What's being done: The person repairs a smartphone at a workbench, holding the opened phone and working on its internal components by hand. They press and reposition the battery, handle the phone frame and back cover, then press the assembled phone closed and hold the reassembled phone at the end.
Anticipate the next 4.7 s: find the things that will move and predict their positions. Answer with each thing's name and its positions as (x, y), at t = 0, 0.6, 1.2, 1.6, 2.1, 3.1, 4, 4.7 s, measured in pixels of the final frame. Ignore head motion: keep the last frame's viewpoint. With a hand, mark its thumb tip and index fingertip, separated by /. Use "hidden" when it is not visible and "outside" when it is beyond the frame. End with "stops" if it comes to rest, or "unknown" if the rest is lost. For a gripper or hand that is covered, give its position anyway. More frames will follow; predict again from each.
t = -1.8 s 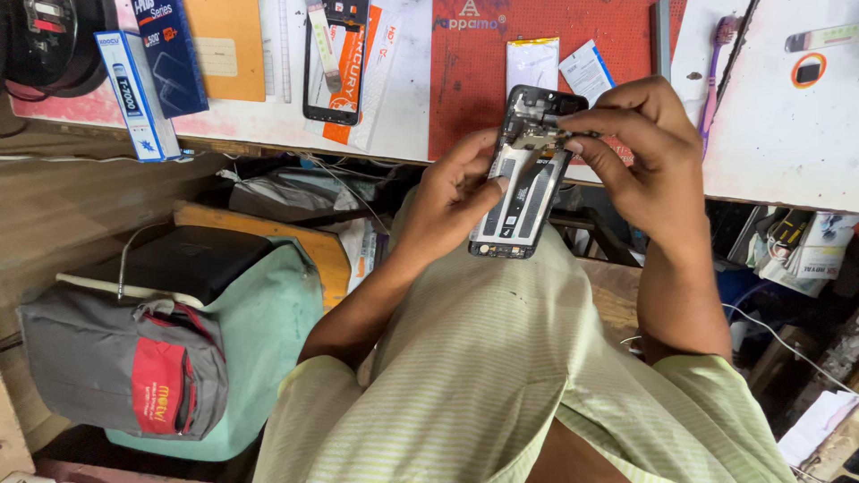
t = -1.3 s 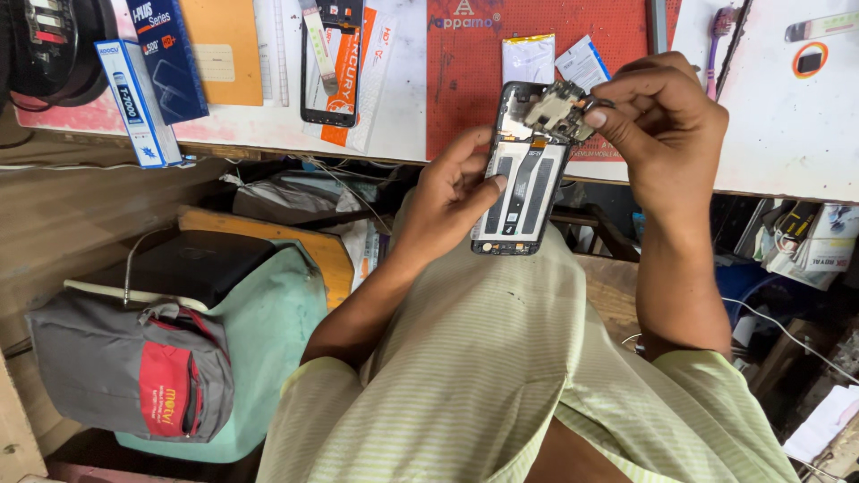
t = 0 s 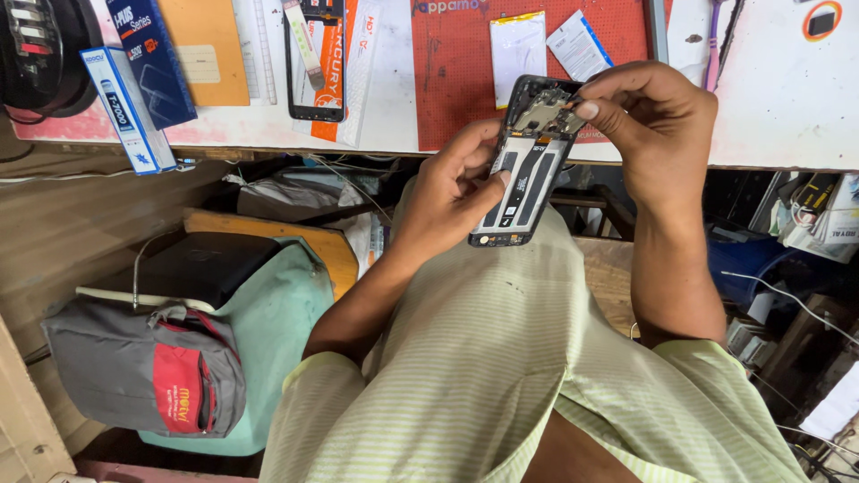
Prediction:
opened smartphone chassis: (526, 164) (527, 163) (525, 168) (524, 168) (519, 173) (525, 164) (510, 172) (512, 180)
phone motherboard: (549, 114) (550, 114) (544, 119) (538, 116) (532, 132) (534, 144) (521, 133) (520, 144)
left hand: (504, 177)/(510, 126) (506, 177)/(510, 125) (506, 179)/(511, 133) (499, 180)/(500, 129) (496, 155)/(504, 149) (510, 156)/(505, 142) (486, 135)/(498, 123) (499, 158)/(502, 134)
right hand: (581, 103)/(592, 89) (576, 103)/(590, 91) (569, 103)/(578, 93) (593, 114)/(592, 79) (573, 136)/(585, 97) (551, 148)/(565, 117) (555, 155)/(564, 109) (551, 161)/(563, 122)

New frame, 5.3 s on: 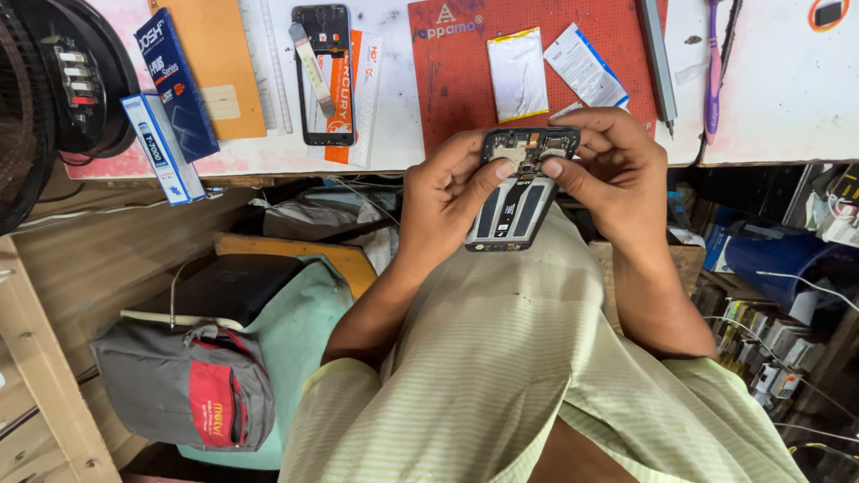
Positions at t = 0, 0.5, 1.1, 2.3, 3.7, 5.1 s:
phone motherboard: (529, 152) (536, 144) (538, 144) (540, 152) (533, 153) (511, 150)
left hand: (505, 165)/(508, 143) (483, 176)/(500, 127) (498, 163)/(509, 131) (513, 165)/(513, 136) (506, 163)/(513, 138) (501, 166)/(494, 145)
right hand: (549, 167)/(561, 125) (556, 153)/(573, 107) (558, 157)/(577, 113) (535, 148)/(539, 125) (536, 149)/(544, 123) (542, 171)/(552, 125)

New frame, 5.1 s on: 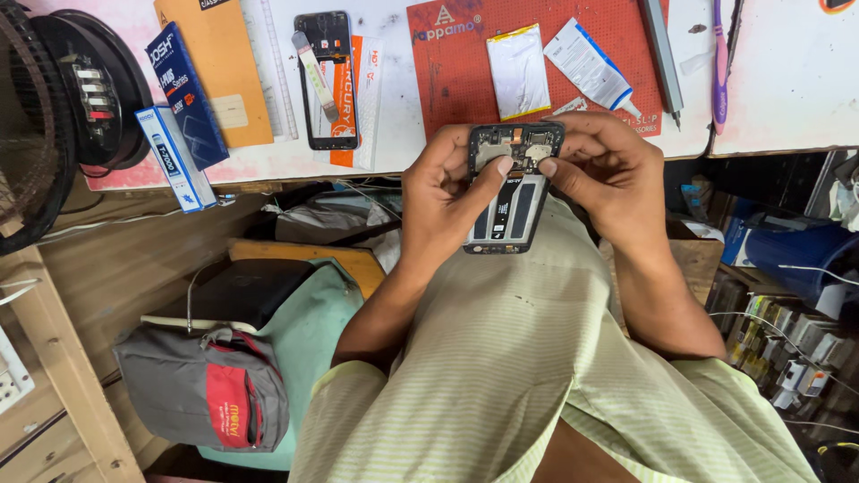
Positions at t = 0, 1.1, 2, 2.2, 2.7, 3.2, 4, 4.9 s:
opened smartphone chassis: (509, 188) (503, 188) (507, 191) (507, 191) (499, 190) (501, 187) (509, 188) (528, 159)
phone motherboard: (514, 148) (505, 147) (509, 150) (508, 149) (500, 143) (499, 139) (508, 148) (493, 141)
left hand: (503, 163)/(497, 143) (493, 156)/(482, 145) (497, 162)/(484, 151) (498, 162)/(485, 151) (489, 151)/(477, 145) (491, 151)/(480, 139) (501, 162)/(487, 148) (495, 163)/(470, 148)
right hand: (546, 167)/(554, 121) (540, 187)/(550, 107) (554, 182)/(557, 120) (551, 179)/(556, 121) (542, 192)/(546, 112) (541, 160)/(538, 141) (554, 172)/(546, 150) (536, 184)/(554, 154)

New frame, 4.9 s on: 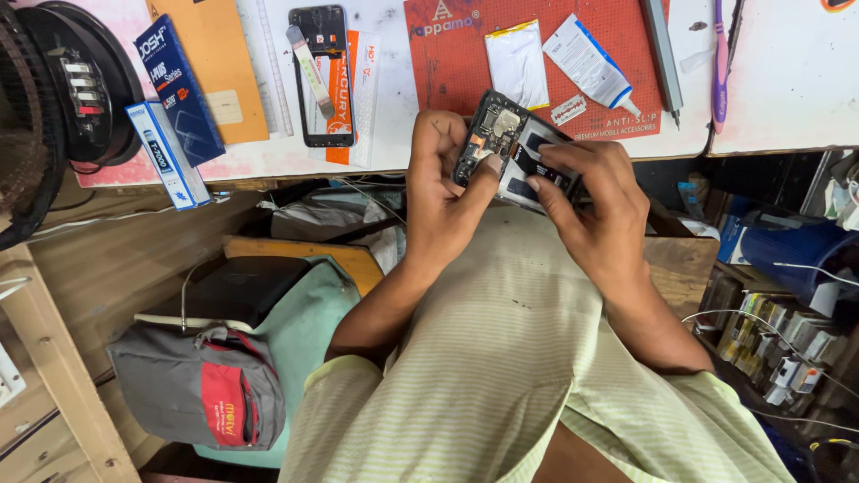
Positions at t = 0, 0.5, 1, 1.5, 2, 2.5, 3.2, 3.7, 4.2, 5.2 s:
opened smartphone chassis: (526, 157) (530, 182) (530, 172) (547, 160) (552, 151) (552, 151) (546, 153) (545, 165) (557, 178) (563, 178)
phone motherboard: (491, 138) (514, 145) (514, 137) (530, 136) (533, 127) (535, 129) (530, 130) (537, 142) (557, 154) (563, 153)
left hand: (493, 161)/(468, 146) (508, 170)/(508, 110) (509, 157)/(523, 116) (523, 160)/(534, 120) (527, 150)/(537, 112) (529, 152)/(540, 118) (526, 146)/(536, 112) (538, 149)/(550, 120) (554, 163)/(569, 127) (565, 161)/(580, 123)
right hand: (535, 182)/(553, 152) (536, 172)/(543, 152) (555, 190)/(566, 181) (550, 176)/(577, 163) (544, 170)/(571, 143) (546, 167)/(566, 157) (553, 173)/(566, 148) (550, 182)/(565, 154) (564, 191)/(576, 167) (572, 189)/(581, 160)

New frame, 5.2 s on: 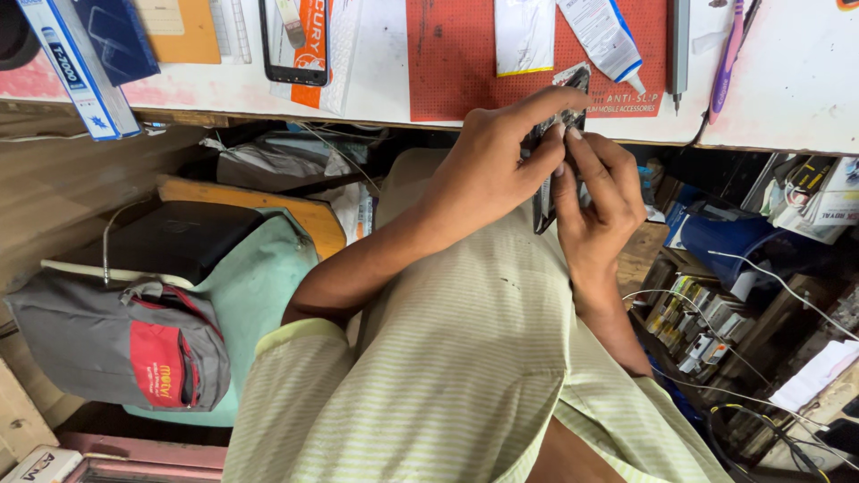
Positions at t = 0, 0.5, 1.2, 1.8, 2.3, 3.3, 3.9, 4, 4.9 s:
opened smartphone chassis: (556, 150) (562, 153) (564, 153) (564, 154) (544, 143) (551, 130) (558, 132) (556, 131) (558, 153)
phone motherboard: (560, 123) (569, 116) (574, 115) (573, 115) (550, 96) (539, 100) (536, 107) (534, 107) (537, 130)
left hand: (563, 133)/(587, 91) (575, 134)/(589, 56) (583, 133)/(598, 55) (586, 134)/(599, 57) (552, 103)/(565, 40) (541, 133)/(549, 66) (539, 142)/(544, 75) (536, 143)/(540, 74) (534, 159)/(546, 99)
right hand: (560, 164)/(576, 133) (570, 165)/(589, 135) (577, 165)/(595, 135) (576, 165)/(591, 139) (553, 156)/(559, 120) (543, 153)/(581, 117) (548, 152)/(589, 117) (546, 148)/(584, 116) (545, 177)/(579, 156)

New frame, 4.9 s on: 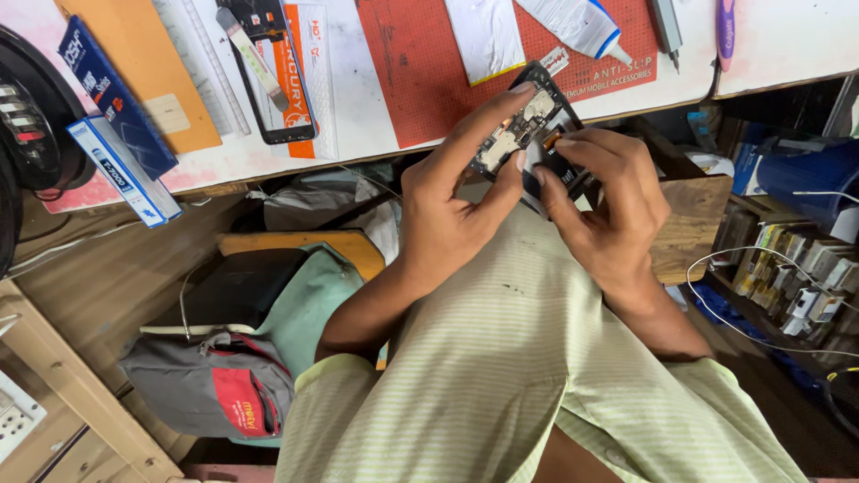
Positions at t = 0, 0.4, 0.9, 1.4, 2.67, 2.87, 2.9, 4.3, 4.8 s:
opened smartphone chassis: (545, 148) (554, 152) (576, 162) (586, 167) (583, 167) (584, 167) (584, 166) (593, 168) (592, 168)
phone motherboard: (518, 129) (542, 140) (576, 146) (586, 146) (579, 136) (584, 138) (583, 137) (598, 140) (597, 146)
left hand: (520, 160)/(512, 101) (539, 170)/(538, 112) (561, 193)/(566, 107) (574, 189)/(586, 97) (581, 173)/(593, 80) (584, 183)/(591, 86) (584, 184)/(590, 86) (587, 180)/(600, 83) (588, 187)/(606, 84)
right hand: (543, 171)/(570, 144) (553, 180)/(575, 141) (577, 182)/(602, 149) (597, 181)/(613, 147) (586, 184)/(610, 156) (585, 185)/(606, 162) (584, 183)/(605, 160) (595, 181)/(618, 154) (599, 184)/(621, 154)

